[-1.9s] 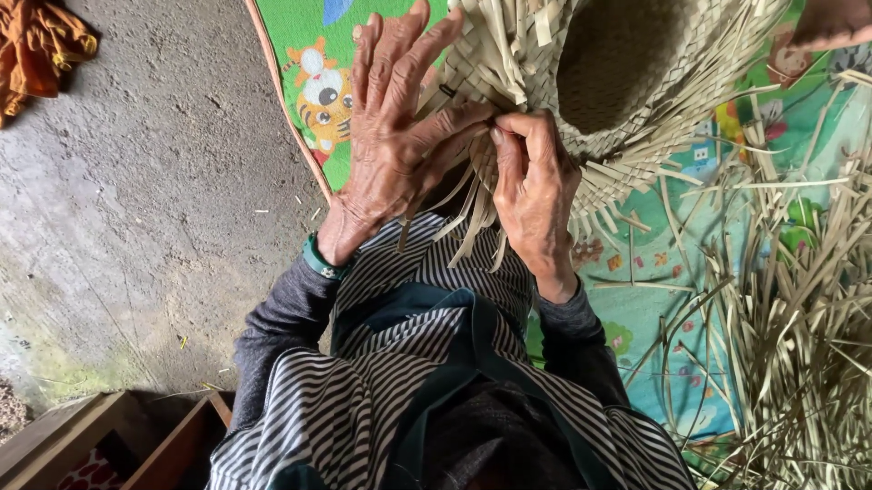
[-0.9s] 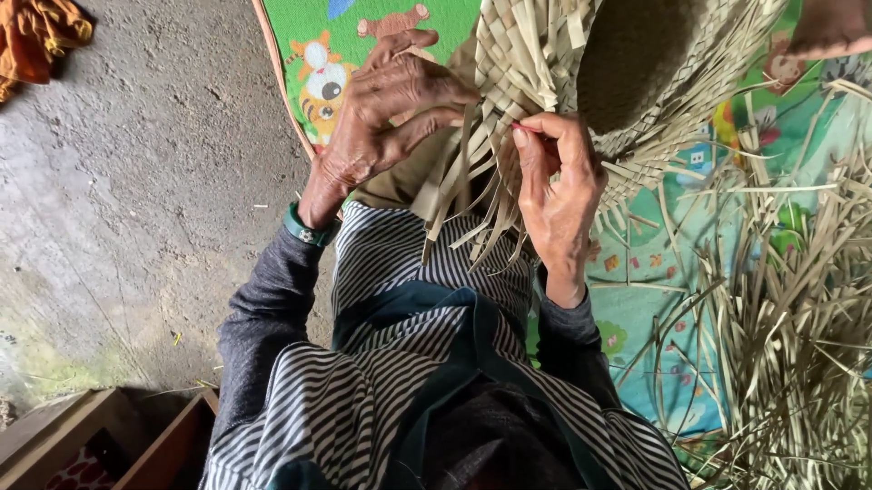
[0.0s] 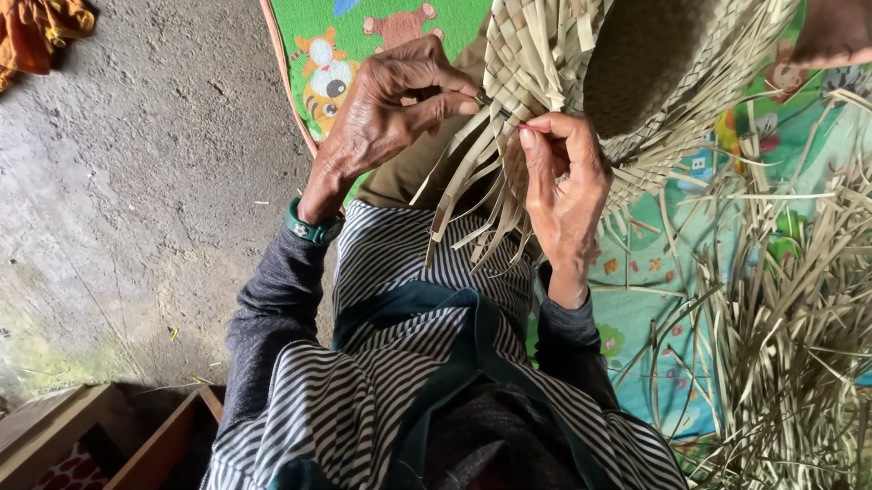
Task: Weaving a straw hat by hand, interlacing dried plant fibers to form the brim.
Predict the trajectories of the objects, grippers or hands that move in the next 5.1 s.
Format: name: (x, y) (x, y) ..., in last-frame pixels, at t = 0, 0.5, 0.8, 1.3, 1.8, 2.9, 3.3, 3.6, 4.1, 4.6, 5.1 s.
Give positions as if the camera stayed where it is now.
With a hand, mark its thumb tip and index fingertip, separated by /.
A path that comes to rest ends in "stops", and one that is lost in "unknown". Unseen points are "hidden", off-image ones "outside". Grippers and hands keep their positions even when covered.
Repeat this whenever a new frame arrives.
woven straw hat: (631, 88) (630, 87) (632, 88) (625, 86) (626, 87) (627, 93) (625, 90) (624, 90) (604, 85) stops
thin metal weaving needle with red end: (516, 121) (516, 120) (514, 120) (509, 119) (508, 119) (507, 123) (499, 120) (501, 117) (471, 106) (457, 98) (463, 109)
left hand: (473, 109)/(476, 97) (466, 93)/(475, 83) (477, 107)/(476, 93) (464, 97)/(471, 88) (467, 100)/(478, 87) (474, 109)/(476, 98) (489, 98)/(469, 94) (472, 91)/(466, 83) (457, 99)/(454, 85) (431, 69)/(431, 74) (432, 64)/(431, 71)
right hand: (526, 134)/(535, 127) (526, 134)/(533, 126) (521, 133)/(530, 127) (518, 132)/(525, 124) (516, 133)/(524, 125) (516, 139)/(526, 130) (506, 134)/(515, 128) (509, 130)/(511, 112) (476, 121)/(479, 102) (464, 114)/(466, 86) (472, 139)/(461, 85)

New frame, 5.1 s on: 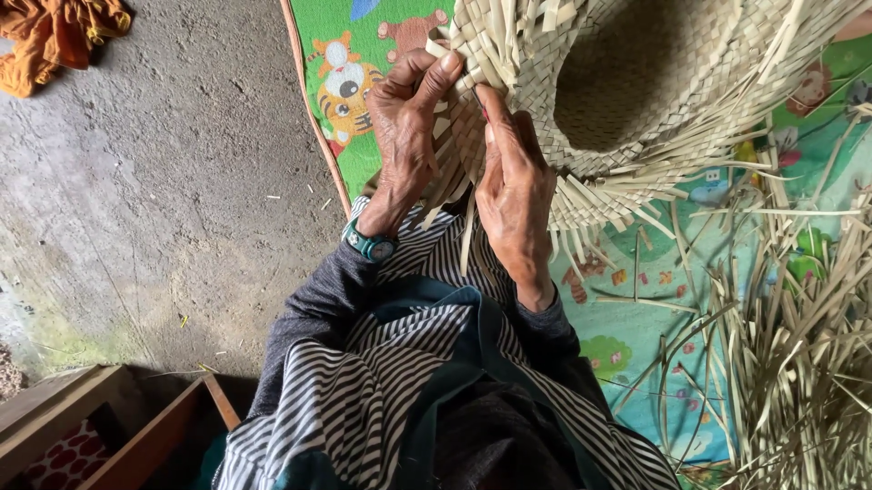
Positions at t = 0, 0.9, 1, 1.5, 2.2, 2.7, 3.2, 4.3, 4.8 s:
woven straw hat: (624, 84) (628, 91) (627, 93) (622, 91) (620, 88) (616, 90) (617, 90) (612, 92) (610, 99)
thin metal weaving needle with red end: (482, 110) (498, 128) (497, 129) (489, 114) hidden hidden (503, 128) (519, 138) (497, 128)
left hand: (454, 66)/(453, 73) (455, 118)/(459, 101) (452, 120)/(460, 95) (475, 85)/(471, 90) (470, 80)/(469, 73) (466, 77)/(467, 69) (464, 75)/(460, 60) (477, 72)/(465, 96) (470, 101)/(462, 116)
right hand: (490, 141)/(482, 87) (505, 155)/(504, 130) (500, 150)/(503, 135) (491, 134)/(493, 94) (508, 163)/(489, 97) (510, 174)/(497, 118) (521, 198)/(506, 140) (527, 162)/(526, 138) (514, 165)/(500, 129)

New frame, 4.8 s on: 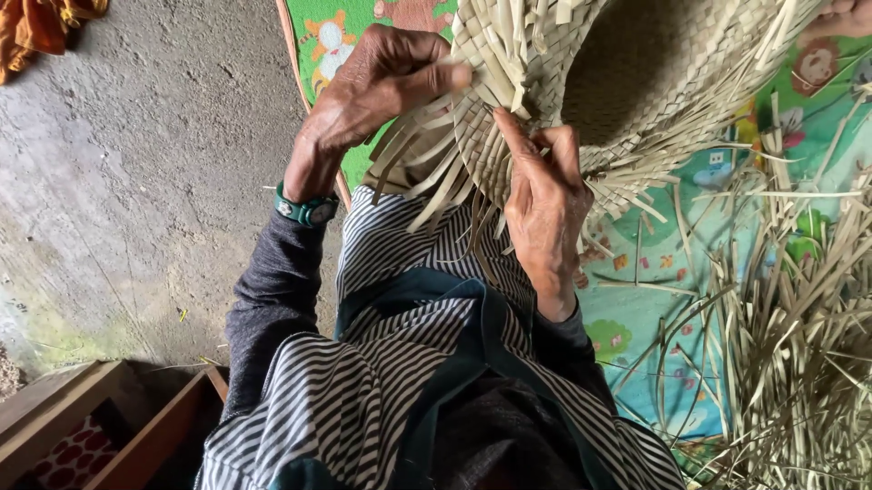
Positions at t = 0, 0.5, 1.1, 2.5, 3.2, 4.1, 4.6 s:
left hand: (465, 83)/(457, 99) (468, 93)/(424, 103) (469, 100)/(423, 105) (448, 86)/(457, 86) (460, 91)/(446, 113) (462, 105)/(470, 106) (460, 112)/(469, 97)
right hand: (512, 151)/(497, 113) (508, 164)/(490, 118) (507, 164)/(492, 117) (516, 136)/(498, 108) (512, 144)/(508, 114) (511, 141)/(510, 124) (508, 145)/(515, 125)

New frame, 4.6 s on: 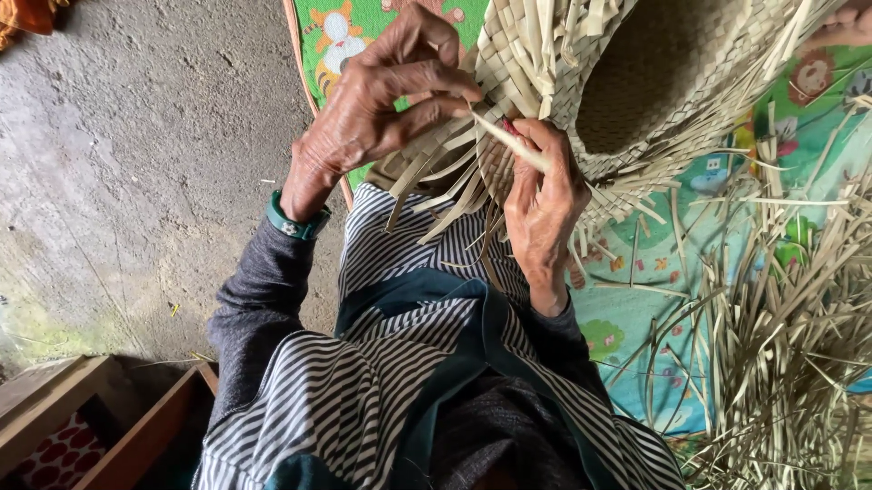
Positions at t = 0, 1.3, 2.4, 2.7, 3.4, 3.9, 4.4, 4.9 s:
left hand: (468, 114)/(477, 100) (463, 86)/(460, 83) (465, 96)/(469, 83) (465, 98)/(469, 83) (473, 90)/(441, 50) (472, 83)/(475, 88) (469, 58)/(468, 65) (482, 57)/(477, 74)
right hand: (514, 149)/(523, 129) (519, 143)/(517, 126) (515, 142)/(513, 130) (516, 143)/(518, 131) (514, 140)/(518, 109) (501, 138)/(505, 121) (496, 158)/(498, 99) (510, 177)/(510, 111)

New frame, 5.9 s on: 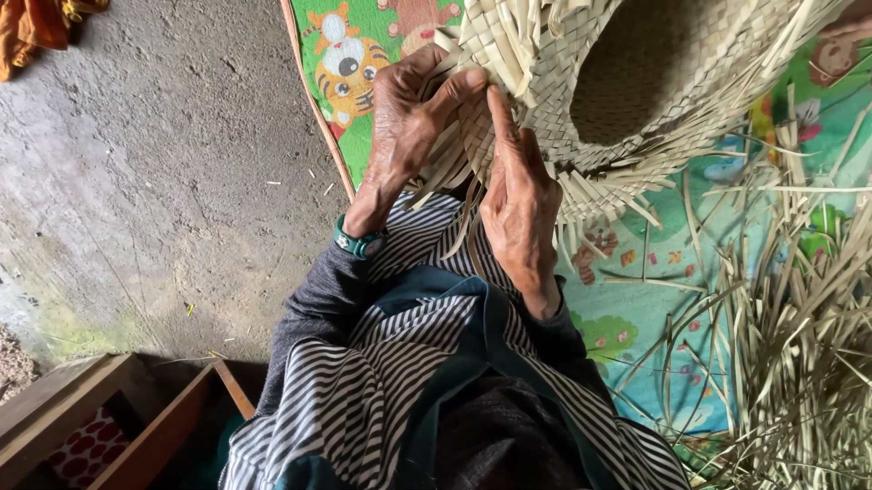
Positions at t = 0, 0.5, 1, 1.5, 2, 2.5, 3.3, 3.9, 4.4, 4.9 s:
left hand: (484, 79)/(482, 67) (477, 66)/(471, 70) (473, 57)/(473, 53) (474, 51)/(471, 77) (467, 57)/(468, 89) (479, 100)/(473, 100) (476, 105)/(493, 83) (482, 114)/(462, 111) (465, 101)/(476, 97) (473, 95)/(475, 101)
right hand: (502, 160)/(496, 94) (516, 190)/(509, 129) (521, 195)/(514, 140) (510, 229)/(490, 231) (520, 155)/(513, 117) (525, 155)/(509, 119) (519, 141)/(509, 116) (524, 142)/(517, 115) (536, 149)/(506, 113) (532, 132)/(517, 114)

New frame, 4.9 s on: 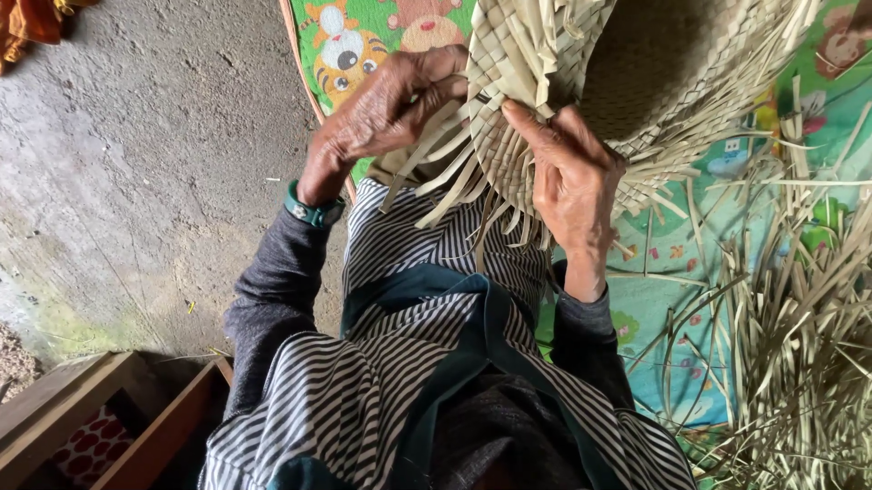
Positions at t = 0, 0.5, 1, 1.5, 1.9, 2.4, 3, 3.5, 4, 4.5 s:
thin metal weaving needle with red end: (493, 103) (510, 131) (509, 132) (496, 123) (506, 115) (508, 119) (509, 120) (505, 121) (499, 119) (489, 109)
left hand: (468, 92)/(470, 98) (471, 100)/(493, 92) (470, 101)/(488, 100) (469, 97)/(486, 97) (444, 114)/(459, 87) (464, 156)/(462, 142) (474, 96)/(479, 90) (453, 88)/(468, 81) (488, 81)/(462, 80) (428, 80)/(434, 61)
right hand: (529, 130)/(513, 111) (517, 135)/(514, 119) (518, 134)/(517, 120) (503, 131)/(508, 122) (519, 128)/(519, 118) (519, 132)/(521, 124) (524, 137)/(524, 123) (519, 132)/(516, 124) (508, 133)/(510, 125) (496, 126)/(495, 104)

